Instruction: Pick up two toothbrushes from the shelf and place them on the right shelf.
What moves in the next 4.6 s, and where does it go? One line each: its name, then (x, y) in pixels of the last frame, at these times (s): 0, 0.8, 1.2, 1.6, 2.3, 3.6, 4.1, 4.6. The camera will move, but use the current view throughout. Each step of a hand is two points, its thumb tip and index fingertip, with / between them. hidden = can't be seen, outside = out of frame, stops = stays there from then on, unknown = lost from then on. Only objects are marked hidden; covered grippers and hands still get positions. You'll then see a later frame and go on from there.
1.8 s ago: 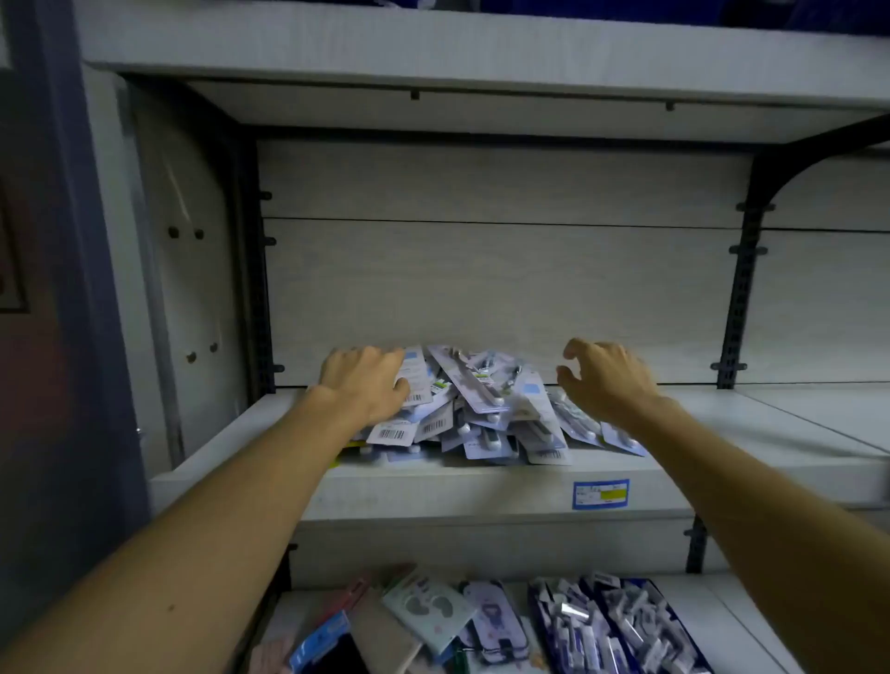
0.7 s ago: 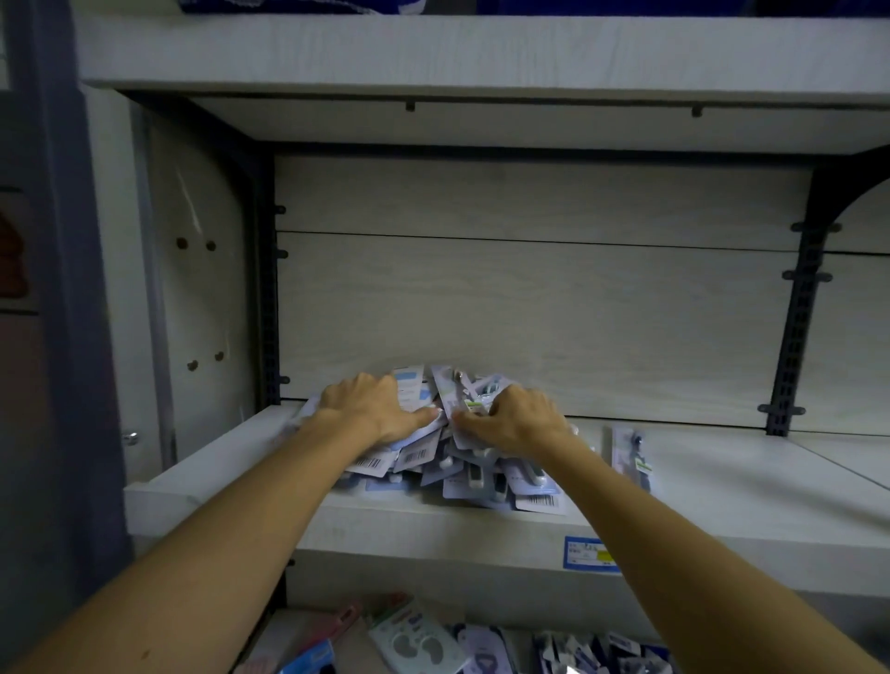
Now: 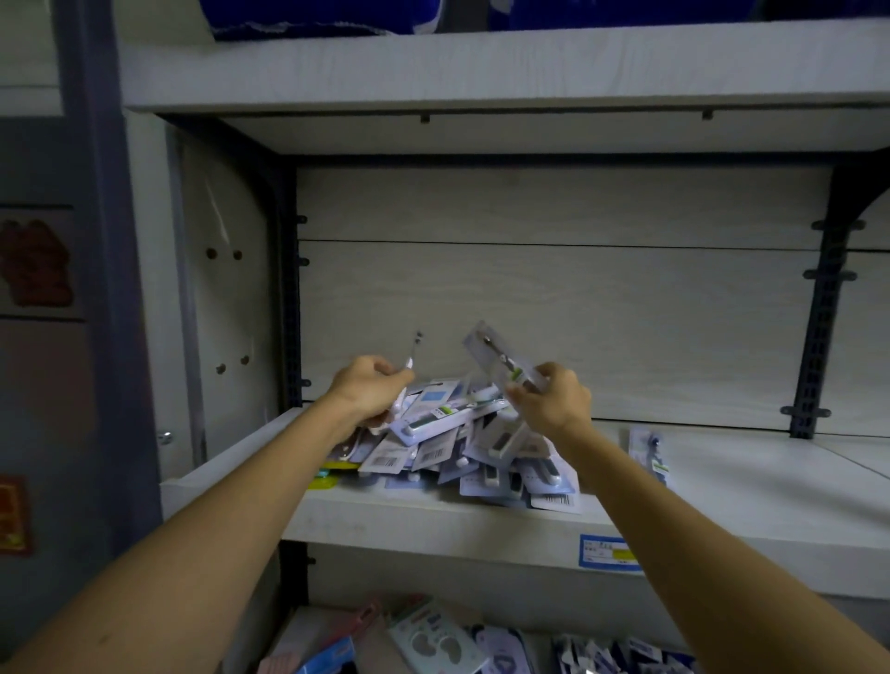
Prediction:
green toothbrush in lilac pack: (407, 375) (374, 382) (520, 442) outside outside outside outside outside
brown toothbrush in lilac pack: (505, 363) (508, 379) (735, 481) outside outside outside outside outside
left hand: (412, 371)/(404, 378) (385, 433)/(383, 420) (518, 528)/(512, 495) outside outside outside outside outside
right hand: (506, 383)/(522, 387) (508, 452)/(537, 434) (737, 575)/(767, 541) outside outside outside outside outside

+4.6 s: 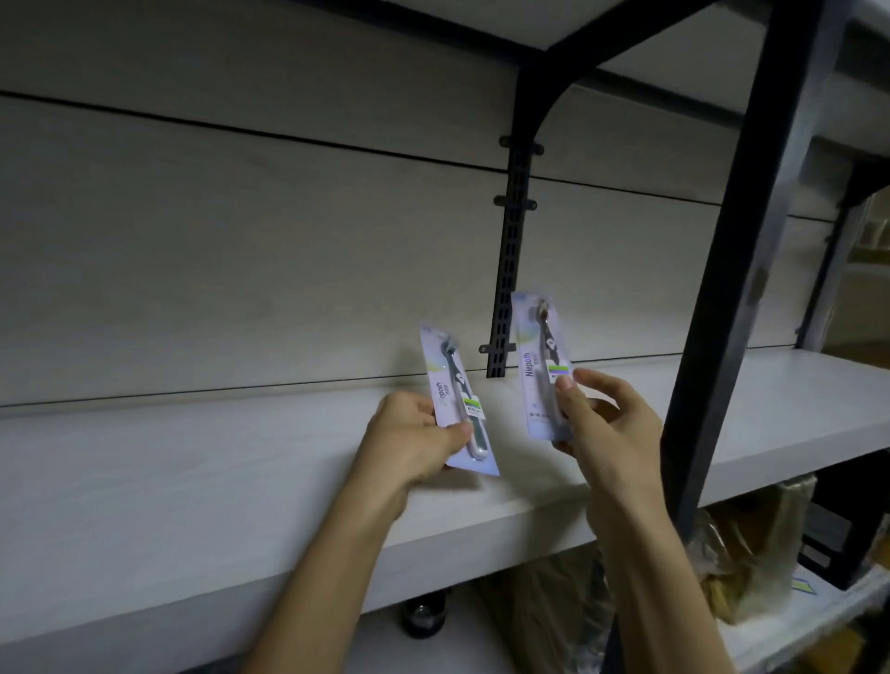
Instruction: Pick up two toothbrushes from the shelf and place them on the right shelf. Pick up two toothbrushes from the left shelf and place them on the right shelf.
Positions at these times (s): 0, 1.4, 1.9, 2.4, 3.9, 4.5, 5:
green toothbrush in lilac pack: (459, 400) hidden (520, 419) (520, 419) hidden hidden hidden
brown toothbrush in lilac pack: (544, 366) (526, 384) (419, 415) (386, 437) (160, 629) hidden hidden
left hand: (463, 428)/(463, 425) (419, 410)/(397, 380) (335, 419)/(318, 391) (280, 434)/(270, 401) unknown
right hand: (560, 375)/(568, 368) (526, 385)/(530, 385) (431, 409)/(438, 413) (417, 420)/(423, 423) unknown

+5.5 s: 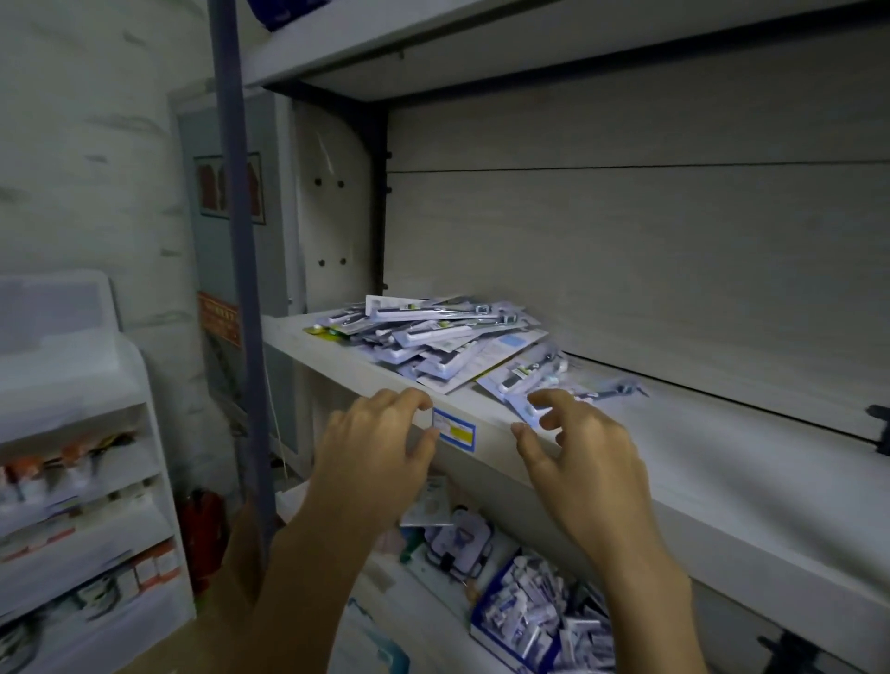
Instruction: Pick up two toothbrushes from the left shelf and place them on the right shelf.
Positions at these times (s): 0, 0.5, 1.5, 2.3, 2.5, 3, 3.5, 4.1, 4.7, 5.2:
green toothbrush in lilac pack: (456, 329) (456, 329) (465, 329) (468, 315) (447, 307) (509, 316) (774, 399) outside hidden hidden
green toothbrush in lilac pack: hidden (408, 321) (431, 315) (446, 311) (431, 323) (435, 368) outside hidden hidden hidden
left hand: (438, 415)/(433, 392) (335, 364)/(342, 346) (402, 307)/(404, 293) (400, 305)/(388, 290) (378, 310)/(369, 302) (390, 363)/(387, 347) (643, 520)/(629, 475) unknown
right hand: (515, 419)/(526, 384) (425, 368)/(441, 357) (426, 323)/(447, 341) (442, 322)/(481, 317) (432, 339)/(473, 330) (442, 418)/(467, 410) outside unknown

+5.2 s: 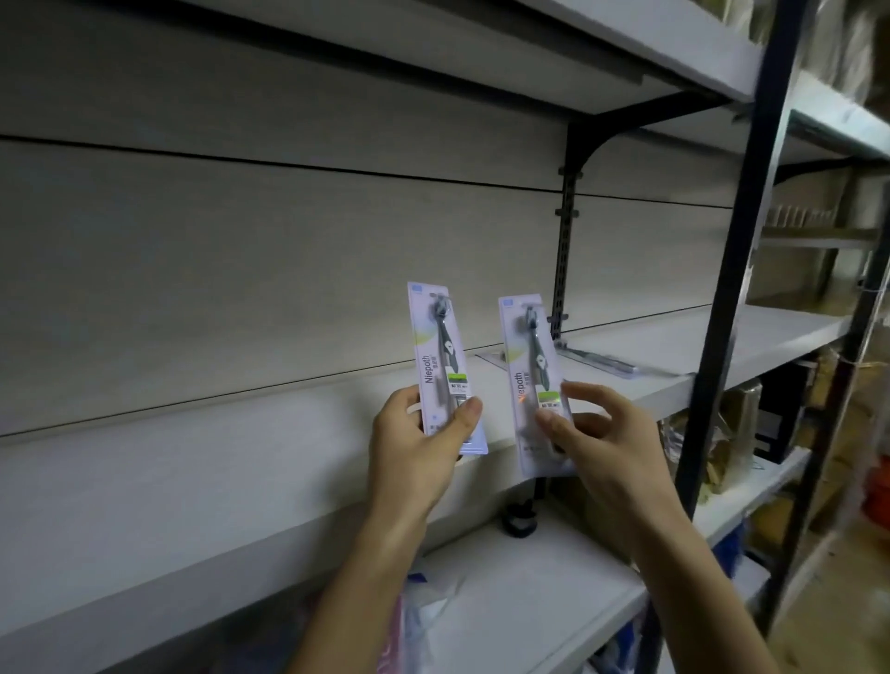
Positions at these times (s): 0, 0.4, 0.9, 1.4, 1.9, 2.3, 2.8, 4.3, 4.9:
green toothbrush in lilac pack: (446, 368) (603, 346) (623, 330) (607, 310) (614, 309) (623, 320) (632, 331) (667, 353) hidden
green toothbrush in lilac pack: (535, 385) (669, 357) (655, 349) (594, 347) (593, 355) (601, 352) (611, 357) (611, 357) hidden
left hand: (475, 402)/(454, 390) (613, 371)/(579, 363) (618, 349)/(593, 344) (598, 331)/(584, 328) (592, 330)/(580, 329) (599, 342)/(592, 341) (615, 346)/(596, 348) (556, 377)/(521, 356) outside
right hand: (536, 408)/(553, 384) (684, 379)/(684, 352) (667, 359)/(664, 343) (604, 350)/(603, 344) (606, 350)/(602, 357) (614, 339)/(605, 336) (625, 337)/(616, 336) (580, 344)/(558, 328) (206, 667)/(153, 589)

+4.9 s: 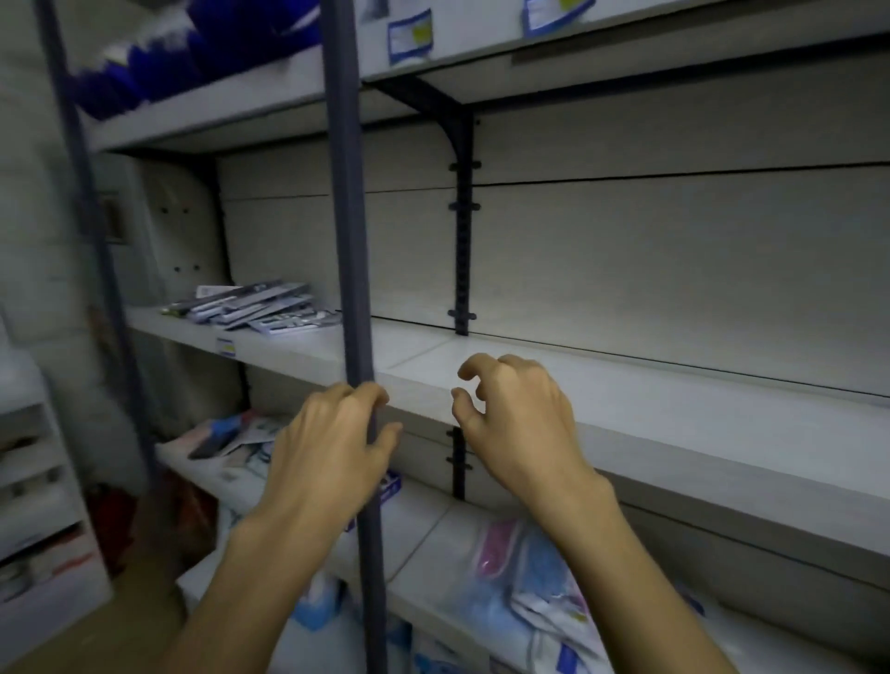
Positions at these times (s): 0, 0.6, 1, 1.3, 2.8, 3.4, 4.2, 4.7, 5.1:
brown toothbrush in lilac pack: hidden hidden hidden hidden (200, 288) (169, 266) (152, 271) (160, 279) (155, 280)
blue toothbrush in lilac pack: hidden hidden hidden hidden (199, 287) (194, 286) (203, 273) (194, 273) (176, 284)
left hand: (403, 412)/(389, 383) (184, 368)/(175, 352) (159, 335)/(155, 324) (135, 327)/(135, 315) (189, 298)/(194, 290) (156, 279)/(164, 282) (144, 277)/(154, 284) (158, 290)/(157, 289) (152, 292)/(151, 290)
right hand: (458, 374)/(459, 352) (235, 335)/(246, 320) (199, 317)/(211, 307) (177, 314)/(189, 306) (205, 283)/(217, 281) (177, 299)/(199, 288) (209, 273)/(212, 277) (196, 287)/(190, 289) (171, 303)/(171, 298)

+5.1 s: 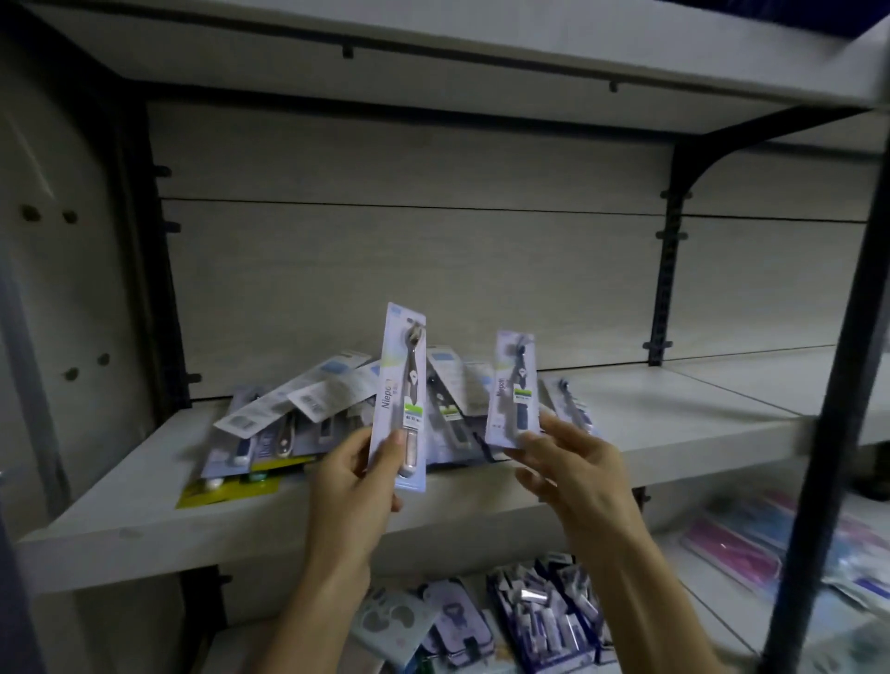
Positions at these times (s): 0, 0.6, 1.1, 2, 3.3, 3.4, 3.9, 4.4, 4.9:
brown toothbrush in lilac pack: (402, 396) (704, 426) outside outside outside outside outside outside outside
blue toothbrush in lilac pack: (513, 389) (797, 422) outside outside outside outside outside outside outside
left hand: (395, 428)/(408, 423) (714, 492)/(724, 479) outside outside outside outside outside outside outside
right hand: (518, 434)/(523, 421) (842, 537)/(843, 481) outside outside outside outside outside outside outside

